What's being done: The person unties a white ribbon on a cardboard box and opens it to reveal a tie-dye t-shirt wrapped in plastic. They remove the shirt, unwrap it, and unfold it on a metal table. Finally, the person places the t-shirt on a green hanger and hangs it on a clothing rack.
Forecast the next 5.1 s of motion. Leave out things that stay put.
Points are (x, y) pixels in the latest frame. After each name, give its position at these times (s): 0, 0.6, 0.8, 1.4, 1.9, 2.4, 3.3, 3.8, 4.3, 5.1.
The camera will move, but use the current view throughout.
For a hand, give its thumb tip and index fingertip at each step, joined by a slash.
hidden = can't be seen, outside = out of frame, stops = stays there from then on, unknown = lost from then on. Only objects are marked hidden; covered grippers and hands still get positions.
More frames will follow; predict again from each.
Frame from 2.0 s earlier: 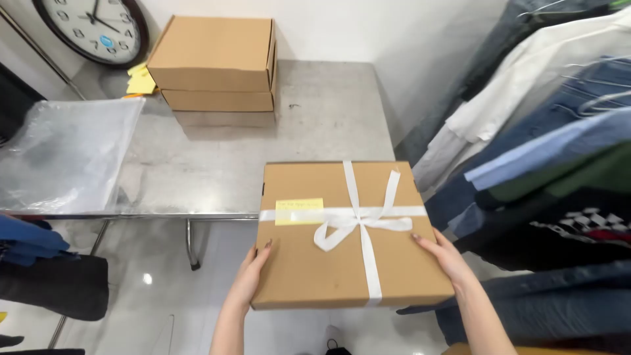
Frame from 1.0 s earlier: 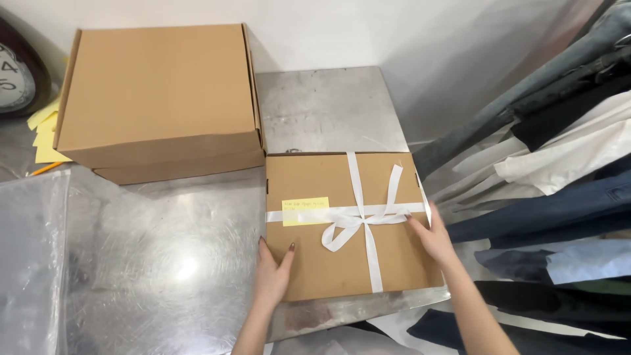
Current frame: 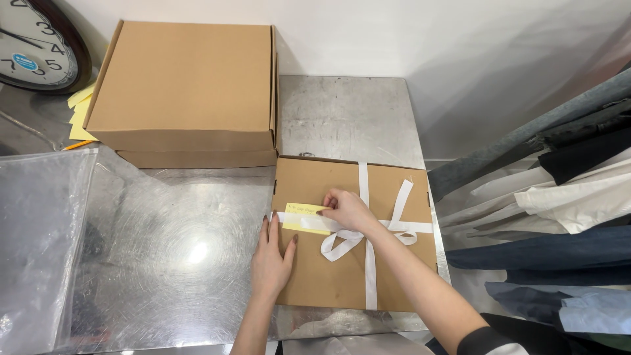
yellow paper note: (307, 219) (304, 203) (278, 228) (118, 237) (71, 121) hidden hidden hidden hidden hidden
white ribbon: (369, 229) (369, 229) (369, 229) (369, 229) (369, 229) (369, 229) (358, 232) (369, 232) (369, 221) (350, 223)
left hand: (294, 239)/(274, 214) (281, 238)/(264, 218) (264, 237)/(265, 229) (101, 250)/(107, 250) (64, 125)/(69, 132) (71, 165)/(57, 156) (337, 230)/(325, 241) (323, 232)/(322, 224) (320, 233)/(317, 234) (298, 125)/(289, 121)
right hand: (320, 213)/(328, 210) (319, 196)/(322, 196) (295, 221)/(292, 216) (199, 220)/(196, 207) (175, 194)/(176, 193) (225, 188)/(223, 186) (389, 212)/(391, 221) (396, 200)/(394, 200) (441, 148)/(440, 150) (349, 238)/(361, 238)

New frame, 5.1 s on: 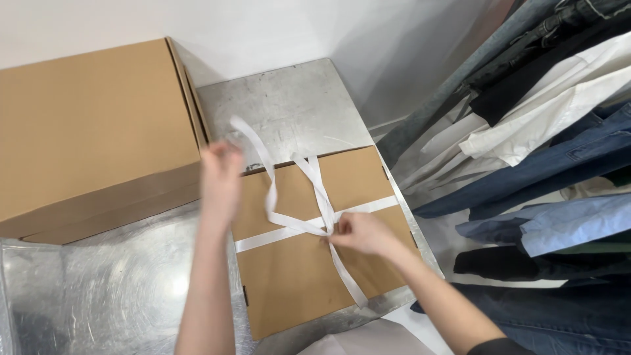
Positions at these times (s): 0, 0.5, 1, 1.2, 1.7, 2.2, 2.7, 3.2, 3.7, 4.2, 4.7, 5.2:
brown cardboard box: (320, 237) (320, 237) (320, 237) (320, 237) (320, 237) (323, 238) (303, 258) (298, 252) stops
white ribbon: (325, 227) (308, 231) (288, 233) (298, 230) (312, 234) (294, 228) (311, 189) (259, 127) (270, 178) (251, 177) (258, 203) (211, 208)
left hand: (237, 149)/(226, 145) (310, 248)/(331, 250) (215, 268)/(225, 296) (126, 291)/(149, 315) (267, 272)/(252, 248) (262, 250)/(256, 259) (222, 240)/(217, 256) (307, 181)/(304, 157) (274, 167)/(277, 212) (329, 209)/(334, 193) (224, 186)/(246, 222) (318, 232)/(318, 207)
right hand: (330, 245)/(342, 238) (312, 288)/(311, 292) (283, 194)/(281, 198) (291, 146)/(295, 143) (319, 244)/(320, 234) (329, 217)/(325, 215) (401, 141)/(397, 173) (205, 164)/(234, 222) (366, 213)/(365, 231) (285, 152)/(281, 174) (338, 213)/(343, 232) (158, 213)/(172, 260)

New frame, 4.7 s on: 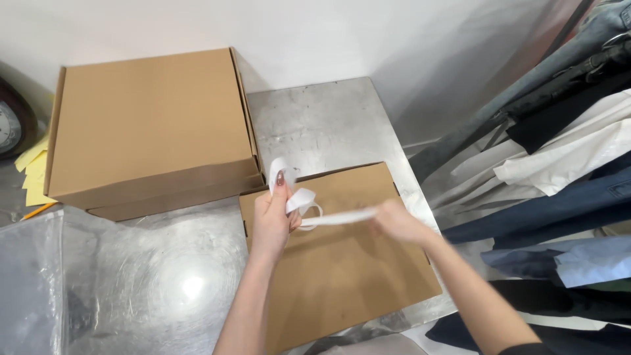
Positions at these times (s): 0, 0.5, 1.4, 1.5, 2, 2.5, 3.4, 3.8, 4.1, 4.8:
white ribbon: (299, 200) (265, 197) (313, 208) (329, 181) (280, 238) (390, 151) (297, 221) (246, 260) (167, 266) outside
left hand: (281, 176)/(297, 211) (361, 230)/(359, 207) (282, 271)/(273, 236) (280, 267)/(282, 263) (300, 200)/(311, 218) (277, 250)/(286, 259) (274, 275)/(232, 231) (263, 278)/(256, 288) (121, 275)/(135, 252) outside
right hand: (374, 217)/(376, 236) (251, 185)/(254, 227) (320, 164)/(314, 166) (356, 124)/(364, 163) (319, 183)/(310, 180) (423, 95)/(404, 133) (293, 221)/(305, 215) (234, 263)/(235, 267) (204, 235)/(187, 235) (221, 222)/(216, 221)

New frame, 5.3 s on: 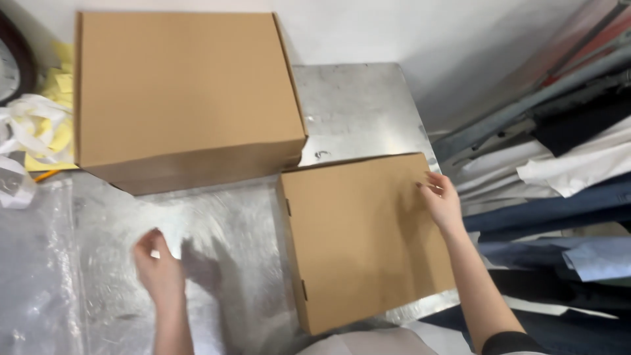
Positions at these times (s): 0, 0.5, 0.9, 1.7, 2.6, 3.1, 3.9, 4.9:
brown cardboard box: (367, 239) (372, 239) (375, 245) (416, 213) (385, 232) (383, 234) (400, 248) (379, 201)
left hand: (157, 234)/(155, 233) (318, 291)/(292, 284) (330, 315)/(303, 304) (329, 260)/(322, 232) (331, 290)/(310, 275) (342, 312)/(311, 304) (360, 333)/outside (287, 178)/(281, 172)
right hand: (420, 185)/(425, 174) (463, 261)/(450, 260) (463, 273)/(449, 266) (542, 179)/(502, 162) (479, 237)/(464, 221) (476, 257)/(463, 253) (502, 281)/(492, 295) (459, 118)/(455, 120)

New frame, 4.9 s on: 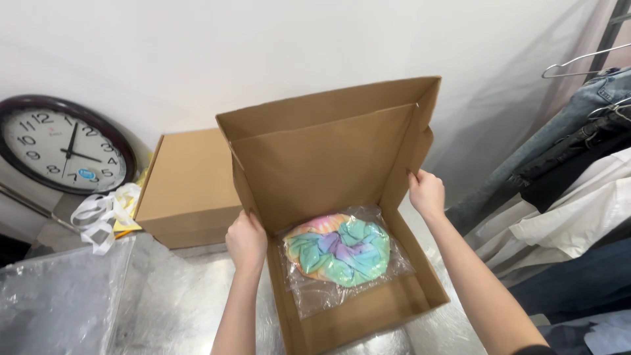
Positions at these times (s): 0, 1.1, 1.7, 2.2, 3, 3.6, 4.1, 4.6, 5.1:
brown cardboard box: (345, 247) (347, 266) (347, 266) (347, 266) (347, 266) (347, 266) (347, 266) (355, 228) (364, 238)
tie-dye t-shirt in plastic bag: (338, 249) (352, 283) (351, 291) (355, 295) (192, 323) (180, 309) stops
left hand: (250, 217)/(251, 215) (313, 276)/(305, 265) (318, 291)/(308, 296) (316, 290)/(314, 293) (127, 329)/(125, 339) (155, 318)/(139, 302) (265, 213)/(242, 214) (278, 203)/(277, 204) (287, 233)/(287, 240)
right hand: (407, 174)/(407, 177) (390, 262)/(402, 240) (378, 272)/(391, 273) (381, 278)/(388, 278) (213, 305)/(226, 300) (180, 316)/(192, 286) (377, 176)/(405, 156) (428, 178)/(423, 184) (423, 209)/(419, 203)

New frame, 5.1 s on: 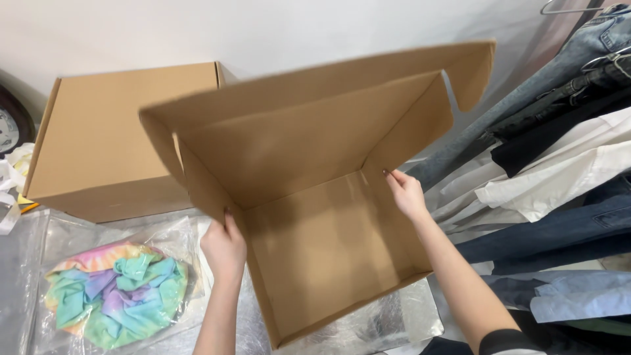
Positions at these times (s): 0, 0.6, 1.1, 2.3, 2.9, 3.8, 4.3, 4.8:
brown cardboard box: (320, 212) (338, 243) (337, 246) (333, 253) (359, 256) (332, 213) stops
left hand: (226, 216)/(228, 222) (235, 253)/(223, 247) (268, 287)/(243, 249) outside/(275, 320) (219, 331)/(211, 276) (187, 219)/(191, 256) (188, 216)/(189, 257) (188, 215)/(183, 255)
right hand: (388, 178)/(384, 171) (400, 185)/(400, 183) (424, 230)/(428, 214) (444, 298)/(432, 258) (501, 233)/(475, 210) (473, 163)/(472, 179) (484, 168)/(501, 182) (484, 171)/(488, 196)

